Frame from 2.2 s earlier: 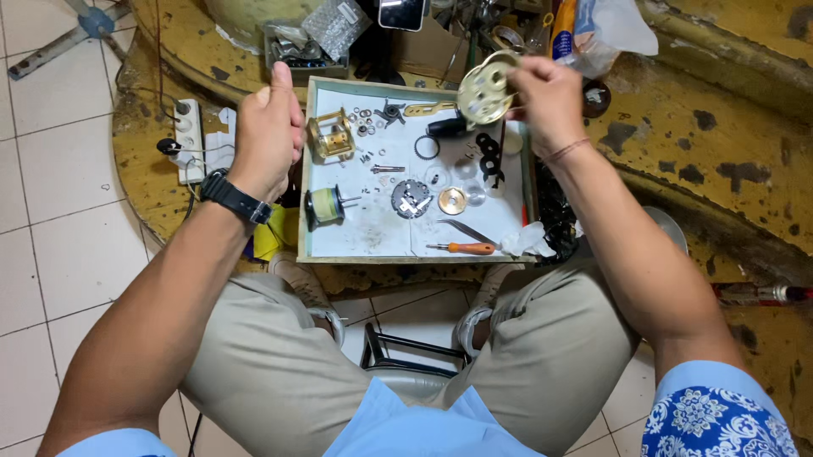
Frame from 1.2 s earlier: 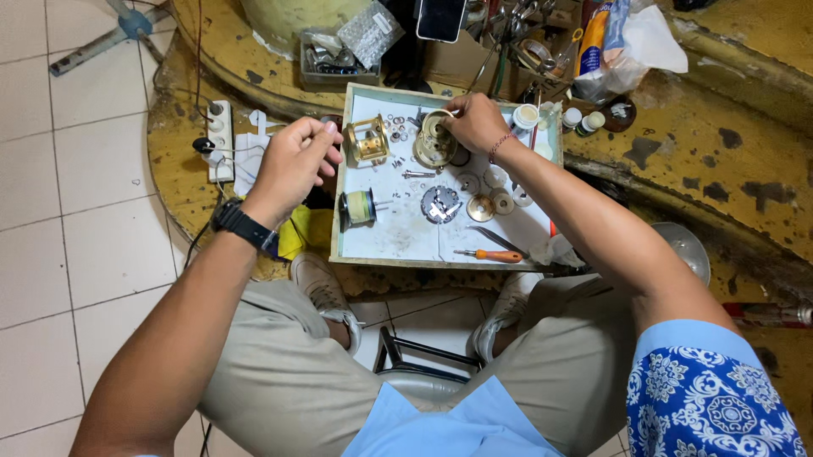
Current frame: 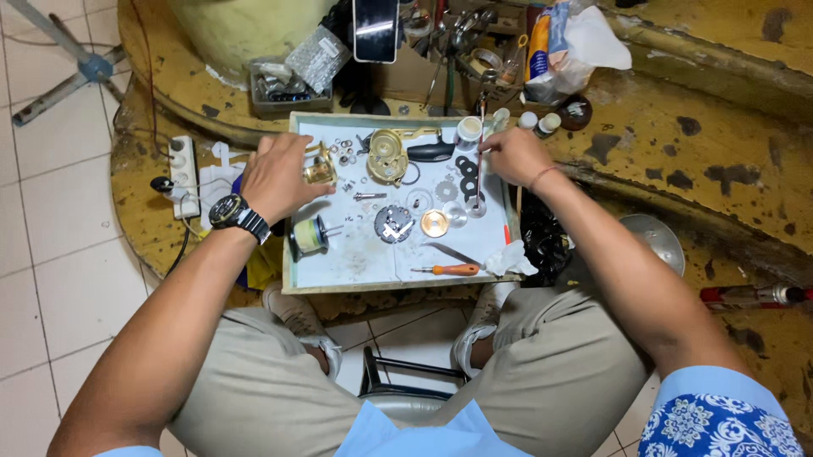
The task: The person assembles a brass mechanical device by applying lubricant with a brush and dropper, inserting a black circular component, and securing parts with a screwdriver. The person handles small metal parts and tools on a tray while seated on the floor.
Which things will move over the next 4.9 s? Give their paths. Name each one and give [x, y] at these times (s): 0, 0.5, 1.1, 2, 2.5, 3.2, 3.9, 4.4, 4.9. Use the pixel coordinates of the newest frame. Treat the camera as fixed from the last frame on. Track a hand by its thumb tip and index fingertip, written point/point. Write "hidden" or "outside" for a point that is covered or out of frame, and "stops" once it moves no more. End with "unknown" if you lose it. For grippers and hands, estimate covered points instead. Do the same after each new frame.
gold cylindrical reel frame: [318, 164] [323, 164] [328, 151] [363, 154] [400, 151] [413, 153] [417, 170] [417, 167] [414, 163]
small clear dropper bottle: [500, 119] [502, 118] [530, 92] [521, 84] [468, 87] [456, 135] [461, 142] [454, 146] [446, 145]
left hand: [330, 190]/[310, 140] [330, 195]/[311, 148] [362, 191]/[322, 120] [380, 188]/[364, 136] [402, 201]/[379, 123] [427, 201]/[404, 120] [426, 216]/[415, 138] [434, 206]/[418, 133] [430, 207]/[416, 131]
right hand: [494, 153]/[477, 152] [489, 138]/[495, 122] [525, 80]/[542, 75] [509, 82]/[507, 74] [482, 77]/[471, 65] [423, 128]/[456, 139] [423, 141]/[459, 150] [410, 147]/[462, 155] [405, 146]/[461, 160]

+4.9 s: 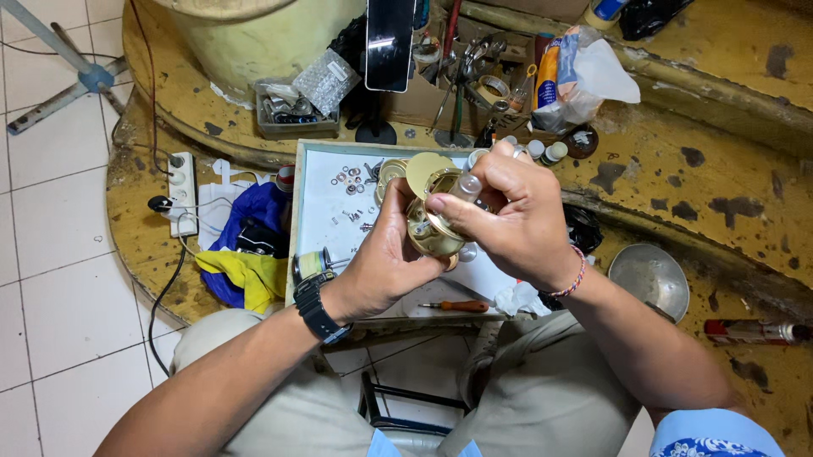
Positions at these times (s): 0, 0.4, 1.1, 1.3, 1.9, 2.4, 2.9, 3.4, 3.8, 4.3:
gold cylindrical reel frame: [437, 212] [440, 209] [447, 209] [446, 209] [441, 209] [440, 207] [434, 199] [383, 193] [379, 198] [363, 186]
small clear dropper bottle: [466, 188] [476, 185] [492, 200] [474, 201] [443, 217] [453, 212] hidden [525, 148] [513, 149] [506, 152]
thin red paintbrush: [493, 191] [493, 191] [493, 191] [493, 191] [493, 191] [493, 191] [493, 191] [493, 191] [493, 191] [493, 158]
left hand: [452, 258]/[439, 179] [451, 256]/[439, 189] [452, 256]/[439, 197] [450, 255]/[442, 191] [446, 254]/[435, 197] [448, 255]/[436, 194] [444, 247]/[426, 161] [397, 233]/[407, 169] [393, 211]/[392, 156] [384, 219]/[387, 156]
right hand: [431, 198]/[489, 214] [437, 195]/[484, 211] [451, 215]/[469, 208] [446, 210]/[464, 201] [441, 212]/[471, 210] [441, 212]/[468, 210] [464, 185]/[468, 177] [518, 158]/[514, 147] [501, 168]/[511, 143] [493, 193]/[484, 187]

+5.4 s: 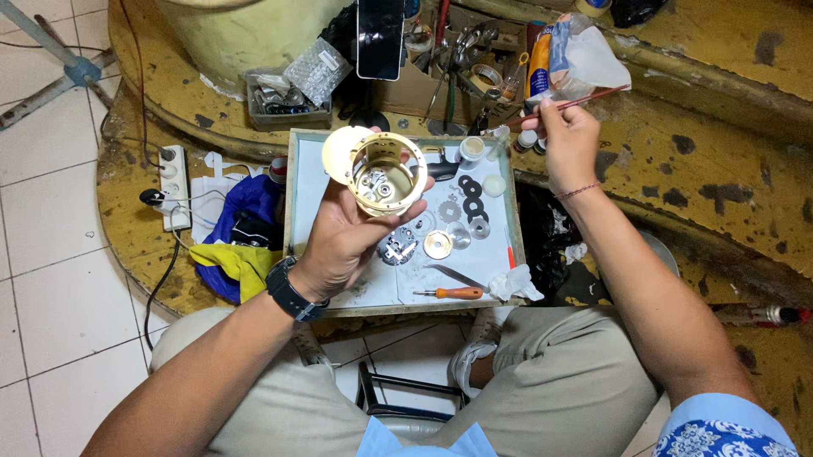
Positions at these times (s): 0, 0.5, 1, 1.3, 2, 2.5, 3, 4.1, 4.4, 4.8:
gold cylindrical reel frame: [382, 173] [394, 171] [399, 172] [394, 171] [399, 172] [399, 173] [401, 175] [400, 172] [401, 171] [401, 229]
thin red paintbrush: [567, 104] [606, 110] [506, 219] [499, 226] [494, 223] [495, 230] [468, 246] [466, 231] [476, 239] [645, 163]
left hand: [403, 229]/[384, 146] [404, 227]/[380, 140] [417, 228]/[393, 147] [411, 232]/[387, 155] [415, 227]/[380, 140] [412, 225]/[372, 134] [409, 223]/[363, 128] [416, 222]/[393, 141] [418, 219]/[394, 147] [406, 294]/[424, 210]
right hand: [542, 101]/[532, 109] [596, 93]/[574, 101] [470, 216]/[459, 207] [467, 220]/[454, 213] [465, 214]/[454, 210] [468, 226]/[454, 218] [436, 240]/[429, 232] [436, 223]/[425, 212] [453, 230]/[441, 223] [754, 198]/[709, 194]

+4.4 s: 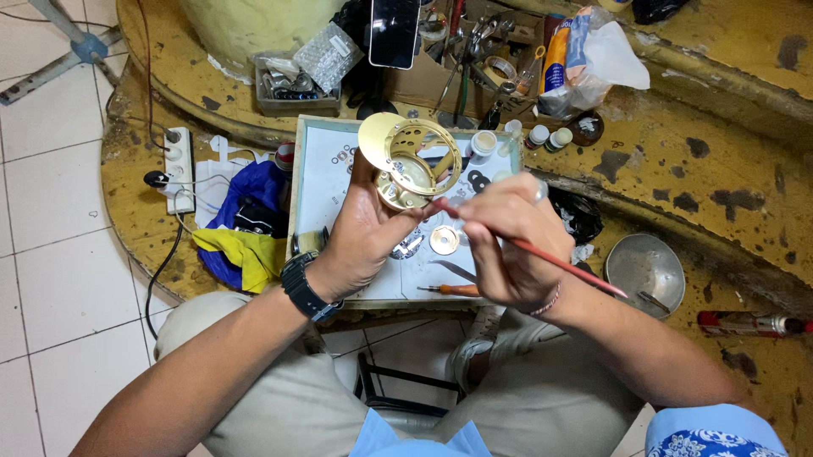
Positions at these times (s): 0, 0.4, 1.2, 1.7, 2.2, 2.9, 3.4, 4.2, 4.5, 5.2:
gold cylindrical reel frame: [413, 163] [412, 223] [431, 224] [454, 240] [447, 248] [371, 154] [402, 164] [409, 164] [424, 167] [428, 167]
thin red paintbrush: hidden [684, 166] [633, 191] [647, 169] [604, 185] [503, 151] [513, 169] stops
metal tweezers: [455, 269] [455, 269] [455, 269] [455, 269] [455, 269] [455, 269] [467, 285] hidden [498, 188] [479, 181]
left hand: [428, 213]/[408, 138] [414, 291]/[437, 204] [419, 279]/[428, 179] [440, 334]/[459, 192] [444, 333]/[463, 201] [328, 146]/[353, 140] [336, 150]/[391, 137] [362, 173]/[386, 156] [369, 175]/[397, 157] [372, 176]/[403, 158]
right hand: [467, 227]/[455, 219] [790, 207]/[740, 201] [735, 223]/[680, 216] [755, 207]/[721, 192] [726, 202]/[672, 202] [494, 172]/[496, 154] [461, 269]/[472, 268] [480, 235]/[475, 211] [456, 218]/[449, 211] [456, 209]/[445, 214]

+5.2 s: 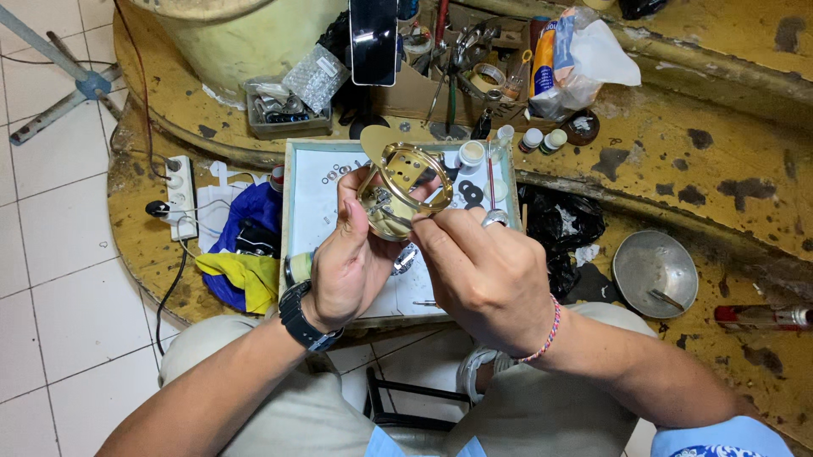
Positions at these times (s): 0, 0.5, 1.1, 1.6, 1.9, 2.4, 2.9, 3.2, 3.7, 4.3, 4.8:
gold cylindrical reel frame: [401, 187] [397, 186] [398, 187] [391, 189] [395, 189] [391, 188] [388, 198] [393, 227] [387, 257] [391, 249] [393, 251]
metal tweezers: [400, 220] [390, 223] [389, 221] hidden [385, 229] [378, 229] hidden hidden [431, 199] [374, 232] [368, 235]
left hand: [346, 199]/[377, 179] [347, 201]/[377, 166] [354, 209]/[378, 171] [342, 206]/[367, 166] [342, 204]/[373, 171] [344, 207]/[366, 169] [321, 189]/[376, 170] [343, 177]/[405, 195] [369, 177]/[416, 239] [370, 173]/[412, 223] [367, 175]/[411, 220]
right hand: [428, 229]/[417, 234] [424, 238]/[424, 222] [419, 233]/[414, 224] [423, 249]/[427, 231] [411, 244]/[413, 231] [408, 241]/[399, 227] [462, 249]/[477, 238] [451, 236]/[450, 217] [486, 207]/[484, 198] [443, 226]/[434, 225] [445, 227]/[440, 236]

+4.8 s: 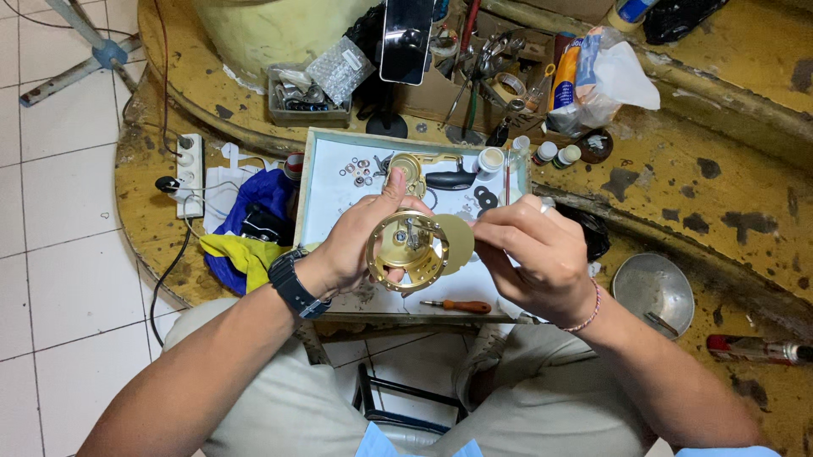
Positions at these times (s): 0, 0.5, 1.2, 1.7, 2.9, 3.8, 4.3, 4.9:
gold cylindrical reel frame: [413, 249] [412, 249] [413, 245] [413, 243] [376, 173] [391, 181] [403, 185] [401, 189]
metal tweezers: [467, 226] [467, 228] [466, 225] [469, 225] [466, 272] [407, 372] hidden hidden
left hand: [397, 170]/[433, 220] [397, 169]/[434, 223] [399, 168]/[436, 222] [392, 169]/[435, 221] [320, 138]/[388, 163] [339, 145]/[409, 164] [350, 154]/[410, 172] [351, 154]/[410, 171]
right hand: [473, 230]/[468, 238] [474, 230]/[467, 239] [473, 225]/[466, 235] [479, 220]/[473, 231] [483, 267]/[480, 269] [421, 373]/[413, 373] [405, 404]/[410, 350] [443, 312]/[431, 296]

